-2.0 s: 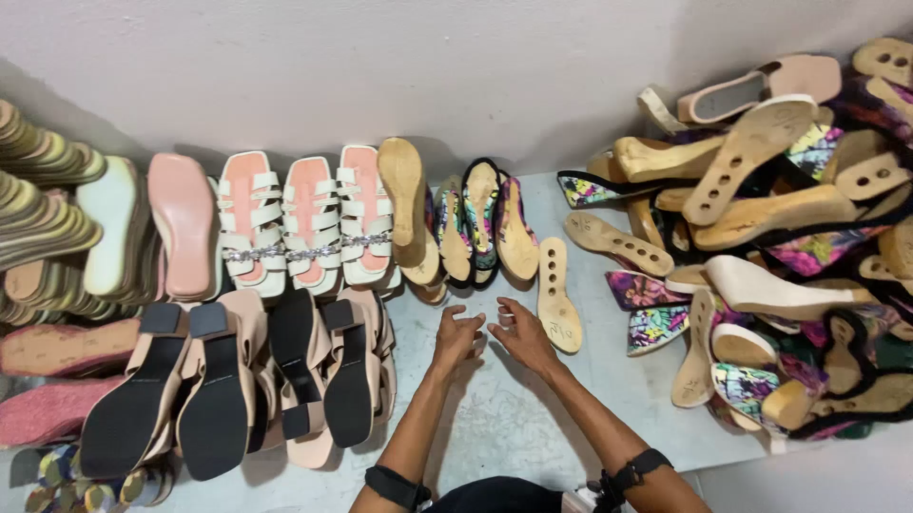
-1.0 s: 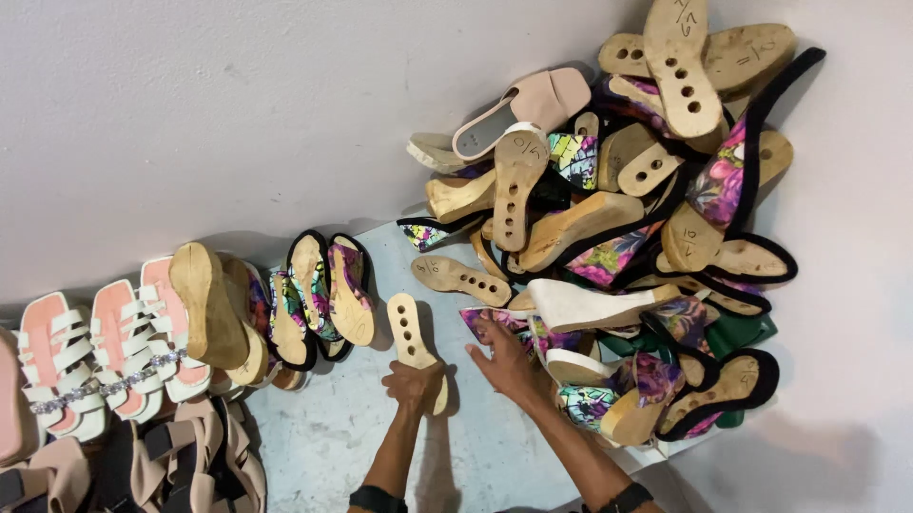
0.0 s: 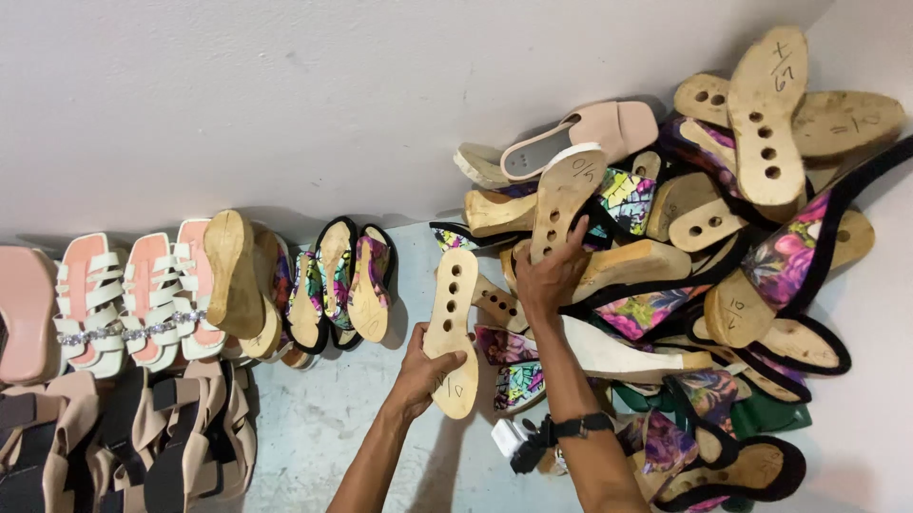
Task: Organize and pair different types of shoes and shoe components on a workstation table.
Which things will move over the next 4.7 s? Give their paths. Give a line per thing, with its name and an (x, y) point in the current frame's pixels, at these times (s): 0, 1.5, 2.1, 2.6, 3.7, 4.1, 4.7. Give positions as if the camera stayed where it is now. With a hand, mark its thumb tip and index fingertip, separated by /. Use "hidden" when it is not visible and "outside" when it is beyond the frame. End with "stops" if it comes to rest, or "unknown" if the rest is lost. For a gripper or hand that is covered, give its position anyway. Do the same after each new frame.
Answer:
floral wooden wedge sole: (452, 331) outside outside outside (210, 470) (288, 482) (273, 415)
floral wedge sole with white edge: (564, 204) (257, 423) (220, 470) (199, 470) (230, 500) (218, 401) (193, 347)
left hand: (463, 354)/(447, 332) (210, 476)/(244, 459) (228, 509)/(267, 463) outside/(234, 459) outside/(183, 447) (243, 501)/(234, 417) (236, 413)/(247, 378)
right hand: (529, 243)/(586, 218) (270, 461)/(298, 401) outside/(251, 451) outside/(257, 447) (278, 471)/(245, 436) (276, 436)/(295, 413) (252, 434)/(278, 367)

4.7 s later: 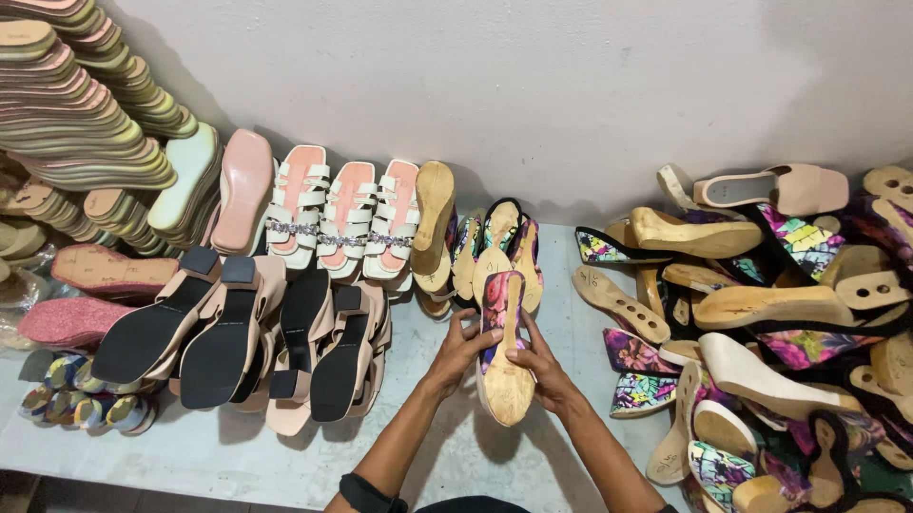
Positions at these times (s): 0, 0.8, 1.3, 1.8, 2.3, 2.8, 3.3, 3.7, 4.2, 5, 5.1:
floral wooden wedge sole: (504, 349) (476, 241) (473, 240) stops
floral wedge sole with white edge: (489, 265) (471, 201) (472, 199) (469, 194) stops
black-trimmed floral wedge sole: (826, 456) (826, 456) (826, 456) (826, 456) (826, 456) (826, 456) (826, 456) (826, 456) (826, 456) (840, 502) (825, 497)
left hand: (496, 334)/(475, 311) (467, 260)/(457, 251) (465, 261)/(462, 254) (461, 261)/(458, 256) (465, 264)/(458, 260) (484, 339)/(491, 339) (613, 413)/(614, 411) (773, 459)/(763, 450) (883, 481)/(861, 467) outside outside/(901, 494)
right hand: (511, 355)/(517, 309) (480, 234)/(489, 219) (473, 230)/(483, 225) (468, 231)/(480, 223) (467, 246)/(490, 232) (518, 326)/(545, 297) (695, 469)/(746, 449) outside outside outside outside

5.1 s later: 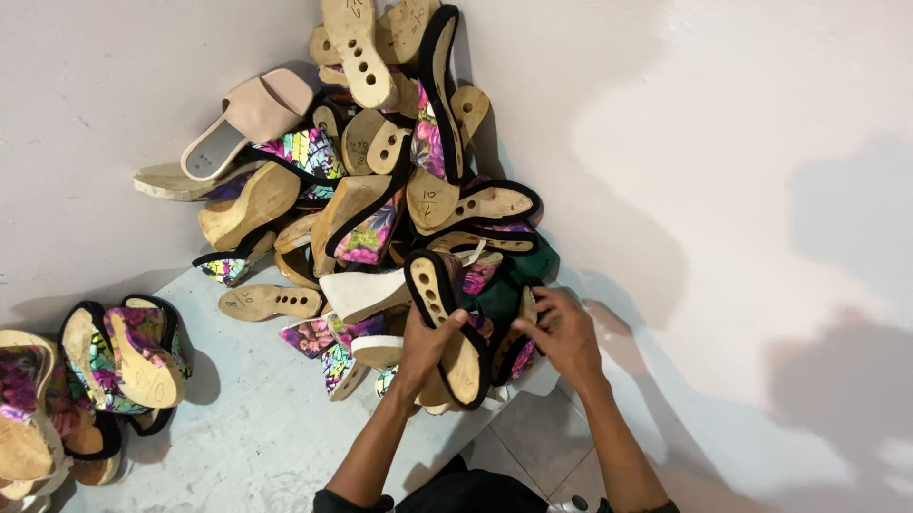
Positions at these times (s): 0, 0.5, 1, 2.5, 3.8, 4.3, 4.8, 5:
black-trimmed floral wedge sole: (448, 328) (435, 349) (432, 343) (371, 398) (192, 488) (145, 398) (149, 384) (150, 385)
black-trimmed purple floral wedge sole: (516, 339) (522, 327) (519, 332) (396, 329) (172, 387) (128, 318) stops
left hand: (463, 312)/(446, 296) (447, 345)/(439, 321) (424, 347)/(411, 309) (342, 396)/(335, 329) (29, 504)/(65, 470) (44, 439)/(67, 427) (72, 410)/(89, 401) (76, 408)/(88, 400)
right hand: (514, 326)/(535, 292) (524, 314)/(540, 305) (520, 317)/(546, 244) (389, 366)/(381, 323) (68, 488)/(92, 433) (31, 373)/(49, 353) (36, 355)/(58, 332) (34, 357)/(62, 336)

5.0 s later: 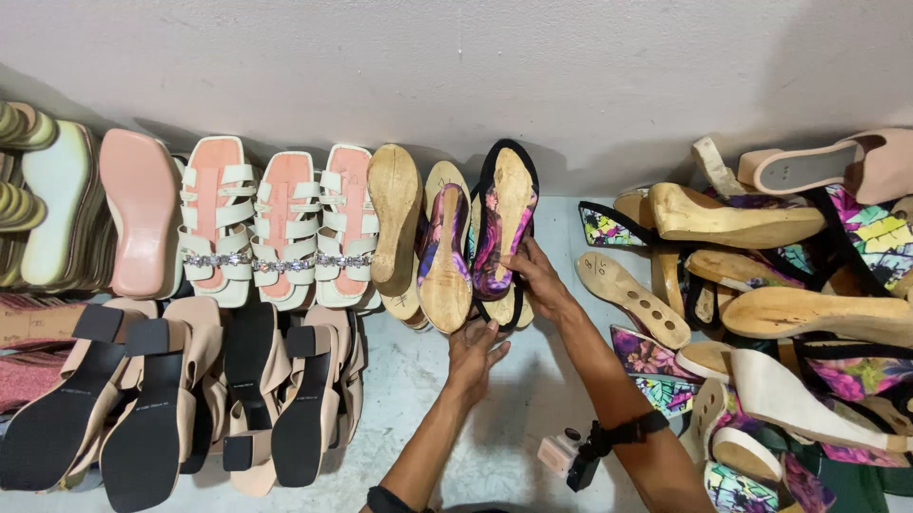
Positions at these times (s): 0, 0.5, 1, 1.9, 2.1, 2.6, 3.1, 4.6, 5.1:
black-trimmed floral wedge sole: (498, 308) (497, 306) (499, 309) (479, 309) hidden hidden hidden (486, 288) (486, 288)
black-trimmed purple floral wedge sole: (504, 218) (498, 222) (498, 223) (501, 219) (499, 219) (498, 221) (494, 221) (479, 230) (479, 230)
white wooden wedge sole: (796, 403) (796, 403) (796, 403) (796, 403) (796, 403) (796, 403) (796, 403) (796, 403) (811, 431)
left hand: (494, 323)/(485, 307) (494, 324)/(481, 311) (494, 325)/(484, 310) (490, 324)/(483, 316) (490, 324)/(482, 314) (488, 326)/(479, 313) (488, 328)/(473, 309) outside/(771, 510) outside
right hand: (506, 259)/(505, 236) (497, 263)/(500, 243) (499, 265)/(529, 212) (488, 275)/(511, 242) (473, 279)/(497, 250) (478, 298)/(494, 250) (484, 304)/(489, 254) outside outside

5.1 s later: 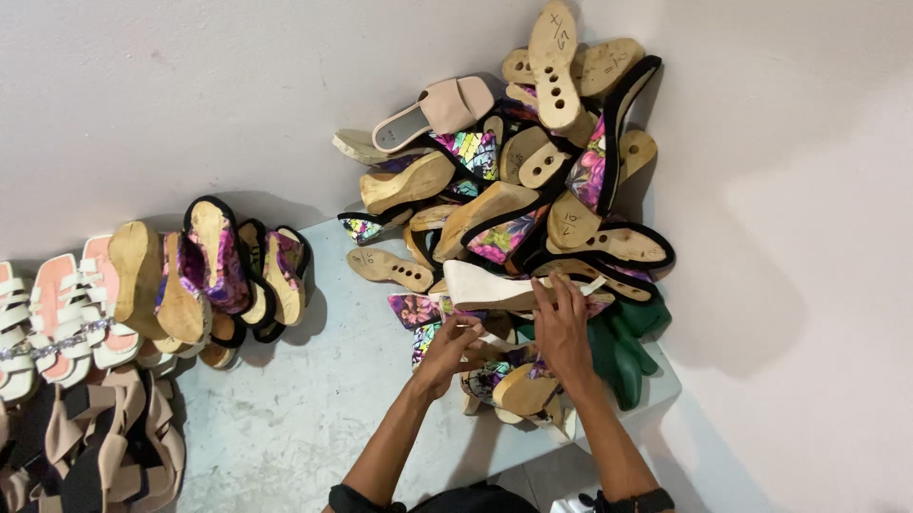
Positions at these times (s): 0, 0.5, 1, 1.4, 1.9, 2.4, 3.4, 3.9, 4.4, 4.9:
white wooden wedge sole: (499, 288) (497, 296) (453, 297) (444, 314) (456, 340) (481, 359) (375, 392) (342, 376) (343, 332) (316, 294)
purple floral wooden wedge sole: (528, 385) (528, 385) (528, 385) (531, 376) (576, 339) (520, 356) (360, 336) (324, 301) (332, 261) (298, 229)
left hand: (478, 328)/(479, 326) (490, 324)/(490, 334) (491, 310)/(479, 297) (452, 325)/(443, 301) (464, 358)/(456, 322) (493, 383)/(476, 331) (322, 365)/(335, 346) (279, 325)/(266, 309) (269, 301)/(271, 303) (275, 295)/(281, 291)
right hand: (536, 313)/(536, 282) (541, 313)/(540, 293) (539, 348)/(544, 322) (542, 430)/(531, 347) (564, 371)/(601, 320) (519, 337)/(541, 310) (333, 346)/(327, 359) (286, 314)/(284, 300) (292, 265)/(295, 257) (263, 230)/(269, 222)

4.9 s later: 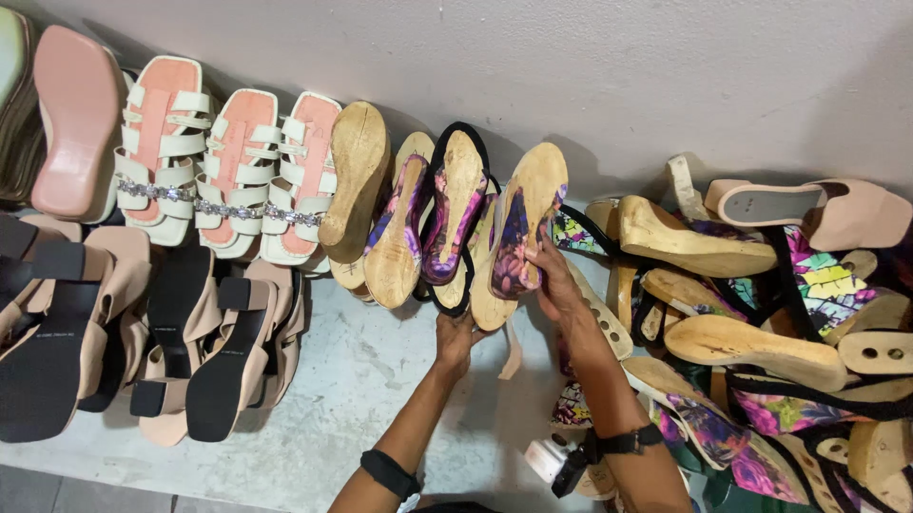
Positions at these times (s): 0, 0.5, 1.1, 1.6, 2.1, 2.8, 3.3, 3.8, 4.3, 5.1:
white wooden wedge sole: (489, 292) (501, 293) (495, 290) (495, 291) (494, 295) (499, 295) (493, 296) (498, 298) stops
left hand: (476, 305)/(478, 297) (486, 308)/(483, 293) (489, 314)/(482, 294) (479, 311)/(465, 293) (483, 317)/(469, 295) (484, 313)/(474, 289) (501, 315)/(500, 299) (504, 307)/(491, 290) (512, 327)/(494, 287) (502, 317)/(505, 310)
right hand: (530, 252)/(526, 225) (534, 241)/(522, 218) (520, 240)/(519, 217) (520, 239)/(520, 218) (517, 239)/(522, 232) (516, 249)/(523, 235) (533, 256)/(515, 232) (541, 258)/(518, 249) (548, 252)/(529, 232) (509, 273)/(557, 233)

